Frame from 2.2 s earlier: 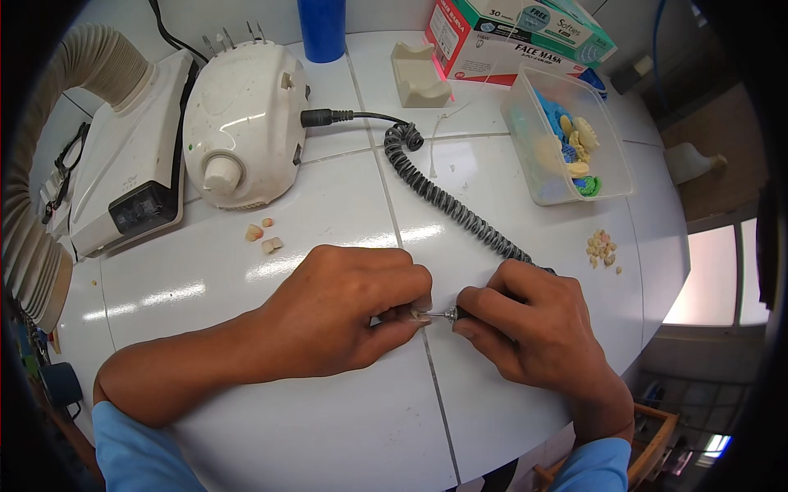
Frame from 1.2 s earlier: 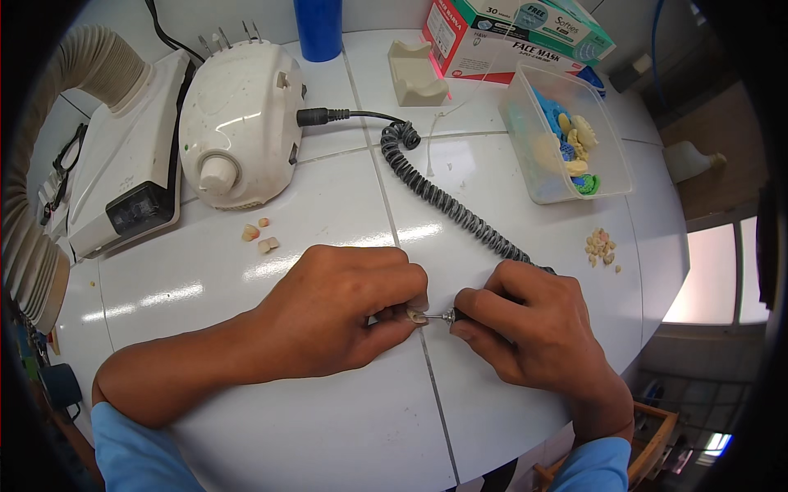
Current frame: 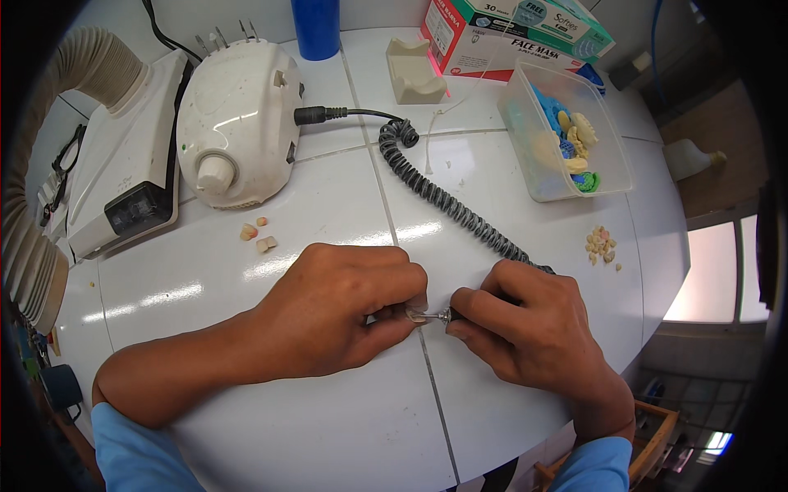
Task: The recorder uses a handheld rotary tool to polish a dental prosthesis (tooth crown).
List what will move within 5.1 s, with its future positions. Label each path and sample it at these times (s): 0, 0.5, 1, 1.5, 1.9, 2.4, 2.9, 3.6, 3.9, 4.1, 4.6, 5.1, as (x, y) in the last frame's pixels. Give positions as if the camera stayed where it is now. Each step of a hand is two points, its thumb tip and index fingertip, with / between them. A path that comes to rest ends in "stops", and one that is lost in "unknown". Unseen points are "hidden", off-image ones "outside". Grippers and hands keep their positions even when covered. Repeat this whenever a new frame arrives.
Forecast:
black corded rotary handpiece: (451, 315) (451, 315) (451, 315) (451, 316) (454, 318) (468, 317) (468, 368) (475, 346) (476, 303) (465, 301) (461, 303) (457, 307)
small ivory dental crown: (415, 315) (415, 315) (414, 315) (414, 316) (415, 315) (415, 315) (426, 317) (430, 310) (410, 287) (413, 288) (412, 296) (411, 304)
left hand: (401, 320)/(404, 307) (401, 320)/(404, 307) (399, 321)/(404, 307) (399, 321)/(404, 307) (399, 321)/(404, 307) (400, 321)/(405, 304) (410, 324)/(421, 306) (413, 321)/(422, 298) (402, 302)/(402, 281) (402, 301)/(402, 282) (405, 310)/(398, 296) (402, 316)/(393, 306)

